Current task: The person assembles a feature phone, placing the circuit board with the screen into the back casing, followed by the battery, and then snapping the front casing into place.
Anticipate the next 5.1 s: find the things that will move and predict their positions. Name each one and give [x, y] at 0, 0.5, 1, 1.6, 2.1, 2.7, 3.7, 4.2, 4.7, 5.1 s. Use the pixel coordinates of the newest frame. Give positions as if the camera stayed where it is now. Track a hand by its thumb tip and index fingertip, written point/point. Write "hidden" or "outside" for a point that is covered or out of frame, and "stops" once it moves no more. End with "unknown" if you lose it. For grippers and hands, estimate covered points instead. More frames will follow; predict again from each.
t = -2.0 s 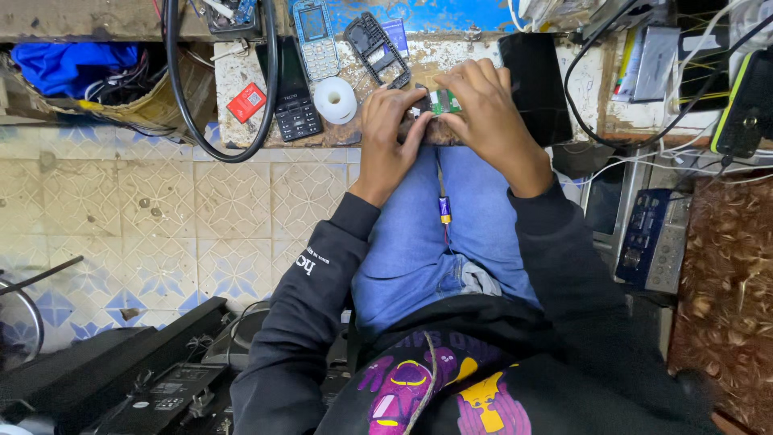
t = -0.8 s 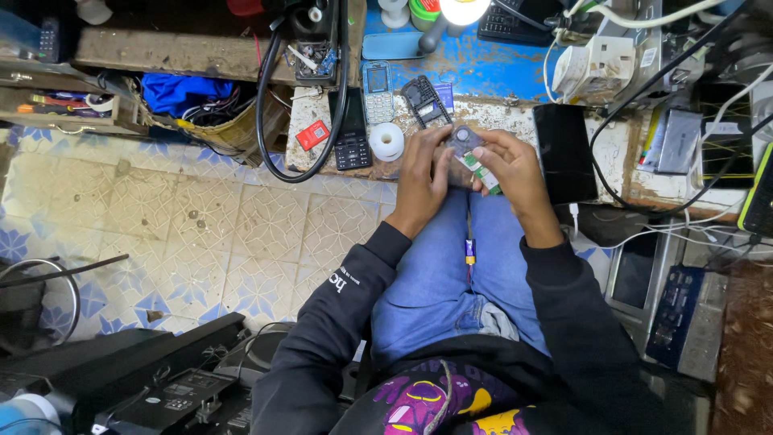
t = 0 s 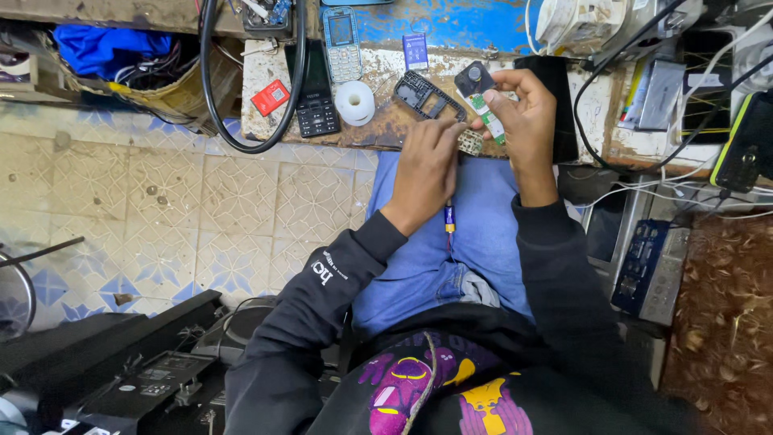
green circuit board with screen: [486, 105] [419, 77] [410, 82] [411, 85] [402, 82] [421, 98] [424, 121] [428, 132] [433, 140] [435, 136]
black phone back casing: [429, 99] [405, 93] [396, 93] [399, 87] [396, 87] [398, 92] [403, 120] [415, 130] [414, 127] [420, 124]
left hand: [455, 154]/[467, 131] [423, 141]/[418, 114] [423, 142]/[419, 142] [410, 145]/[406, 114] [413, 147]/[411, 129] [409, 137]/[401, 129] [398, 123]/[403, 104] [409, 132]/[413, 114] [403, 129]/[407, 111] [411, 129]/[411, 109]
right hand: [487, 98]/[491, 88] [433, 83]/[422, 75] [416, 100]/[413, 100] [405, 107]/[404, 105] [395, 106]/[395, 102] [416, 123]/[423, 80] [416, 154]/[433, 114] [416, 140]/[429, 104] [448, 139]/[449, 133] [434, 132]/[442, 122]

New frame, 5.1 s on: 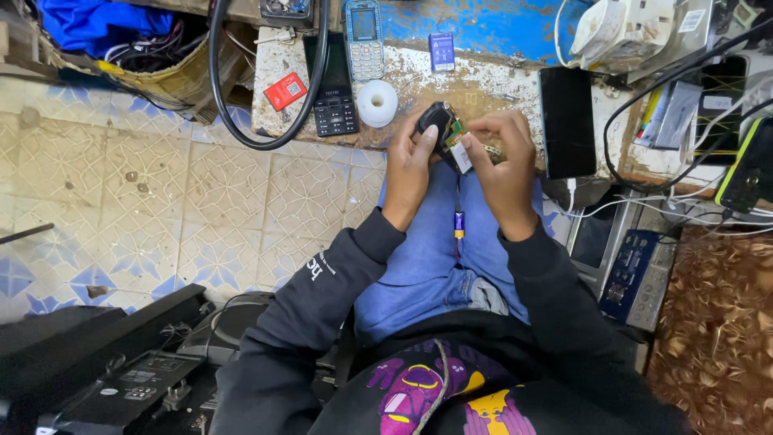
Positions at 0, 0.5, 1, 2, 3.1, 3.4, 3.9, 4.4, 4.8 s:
green circuit board with screen: [459, 145] [460, 150] [458, 152] [461, 159] [452, 165] [445, 168] [434, 173] [439, 169] [441, 165]
black phone back casing: [441, 130] [447, 135] [447, 139] [451, 145] [445, 153] [438, 156] [428, 161] [433, 158] [436, 154]
left hand: [432, 135]/[431, 114] [435, 144]/[438, 114] [434, 148]/[436, 113] [439, 154]/[438, 122] [419, 164]/[449, 159] [414, 153]/[445, 152] [401, 139]/[442, 155] [407, 145]/[442, 159] [432, 157]/[440, 163]
right hand: [464, 142]/[472, 132] [451, 130]/[454, 97] [447, 137]/[444, 120] [453, 128]/[452, 120] [447, 127]/[448, 120] [441, 139]/[442, 131] [431, 152]/[430, 131] [443, 143]/[441, 133] [465, 125]/[453, 120]

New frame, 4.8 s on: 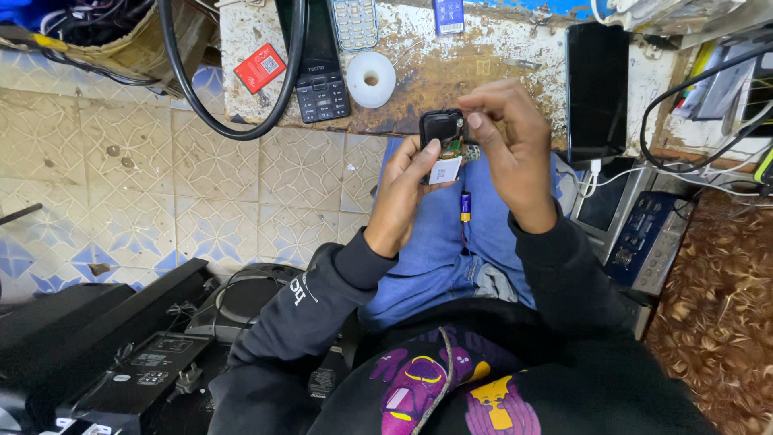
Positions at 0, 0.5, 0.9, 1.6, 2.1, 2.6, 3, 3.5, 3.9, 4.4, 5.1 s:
green circuit board with screen: [447, 157] [441, 151] [438, 154] [437, 164] [435, 155] [448, 146] [441, 146] [435, 148] [437, 148] [440, 148] [439, 155]
black phone back casing: [441, 140] [438, 136] [439, 139] [430, 162] [429, 131] [430, 129] [423, 132] [420, 134] [424, 134] [428, 137] [428, 143]
left hand: [436, 147]/[445, 149] [447, 157]/[444, 144] [452, 161]/[449, 143] [442, 168]/[449, 150] [431, 159]/[432, 135] [434, 170]/[433, 115] [400, 142]/[426, 114] [393, 141]/[426, 110] [412, 145]/[429, 111] [396, 139]/[433, 113] [414, 140]/[442, 118]
right hand: [477, 113]/[462, 105] [456, 136]/[458, 124] [459, 131]/[458, 121] [438, 151]/[426, 148] [448, 159]/[429, 160] [436, 168]/[456, 134] [436, 172]/[452, 134] [433, 171]/[445, 136] [435, 171]/[449, 135] [438, 171]/[449, 135] [435, 175]/[445, 142]

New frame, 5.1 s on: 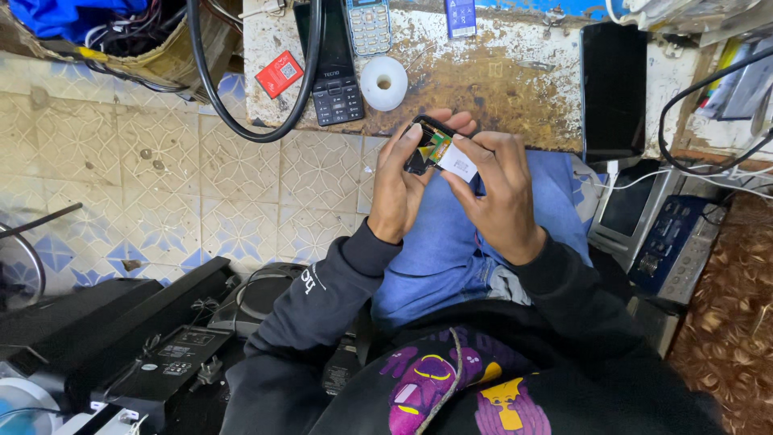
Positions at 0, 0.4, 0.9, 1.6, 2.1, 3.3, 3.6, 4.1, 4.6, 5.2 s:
green circuit board with screen: [448, 155] [447, 157] [442, 158] [443, 150] [419, 133] [436, 156] stops
black phone back casing: [437, 144] [436, 145] [430, 146] [431, 142] [414, 140] stops
left hand: [424, 140]/[452, 119] [428, 138]/[451, 116] [417, 139]/[442, 119] [410, 132]/[436, 113] [408, 134]/[431, 109] [397, 129]/[425, 111] [392, 126]/[426, 109] [389, 122]/[427, 109] [417, 128]/[429, 101] [424, 139]/[424, 105]
right hand: [445, 175]/[455, 142] [444, 177]/[455, 144] [439, 177]/[452, 143] [433, 178]/[450, 138] [427, 160]/[403, 145] [436, 132]/[434, 111] [435, 126]/[423, 108] [434, 123]/[414, 112] [431, 120]/[420, 109] [432, 128]/[428, 120]

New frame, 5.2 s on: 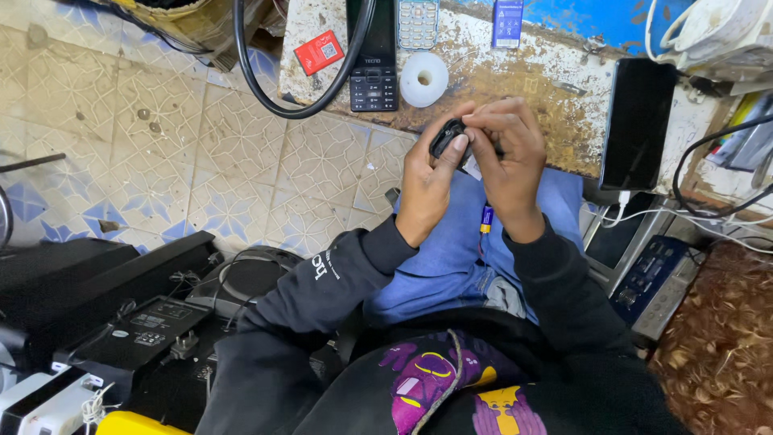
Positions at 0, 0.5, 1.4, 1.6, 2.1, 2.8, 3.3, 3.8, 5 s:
green circuit board with screen: [469, 160] [459, 156] [467, 152] [468, 149] [467, 150] [470, 153] [462, 157] [469, 168] [493, 176]
black phone back casing: [452, 143] [443, 144] [453, 141] [452, 138] [451, 138] [456, 138] [447, 141] [455, 149] [483, 154]
left hand: [461, 139]/[465, 106] [444, 127]/[456, 110] [428, 132]/[458, 110] [425, 134]/[454, 109] [441, 140]/[456, 110] [447, 143]/[460, 101] [445, 141]/[456, 107] [470, 153]/[487, 124] [489, 163]/[491, 133]
right hand: [469, 130]/[467, 121] [436, 161]/[448, 129] [444, 167]/[469, 122] [460, 168]/[482, 127] [460, 167]/[475, 133] [463, 169]/[480, 135] [453, 174]/[472, 140] [481, 150]/[480, 138] [499, 156]/[494, 142]

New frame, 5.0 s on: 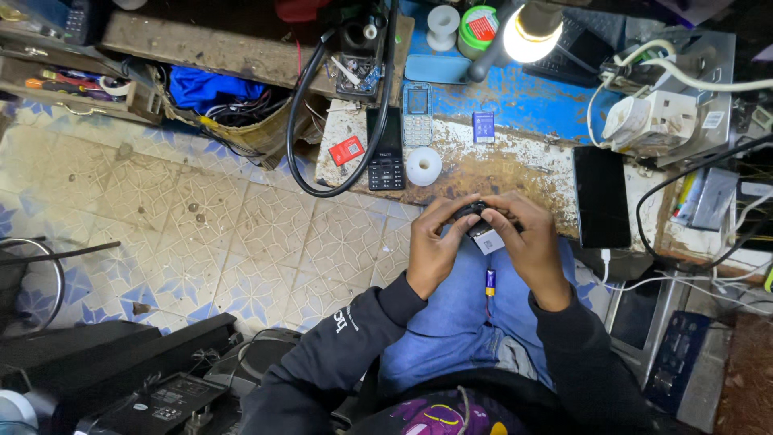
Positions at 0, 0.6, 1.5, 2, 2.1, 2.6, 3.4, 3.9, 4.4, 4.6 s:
green circuit board with screen: [483, 234] [484, 236] [486, 246] [491, 249] [492, 248] [490, 239] [492, 236] [504, 256] [482, 276] [479, 275]
black phone back casing: [473, 217] [473, 219] [488, 242] [491, 247] [492, 246] [490, 236] [496, 234] [494, 243] [474, 268] [475, 268]
left hand: [479, 224]/[477, 201] [478, 222]/[477, 188] [484, 253]/[476, 236] [491, 251]/[490, 242] [491, 248]/[492, 241] [480, 241]/[484, 228] [488, 242]/[488, 229] [466, 232]/[502, 229] [453, 260]/[490, 254] [451, 263]/[492, 257]
right hand: [486, 218]/[482, 209] [483, 220]/[480, 210] [495, 251]/[496, 232] [502, 255]/[494, 242] [505, 251]/[495, 240] [500, 244]/[492, 229] [497, 236]/[491, 227] [506, 241]/[507, 230] [491, 270]/[486, 264] [490, 271]/[493, 274]

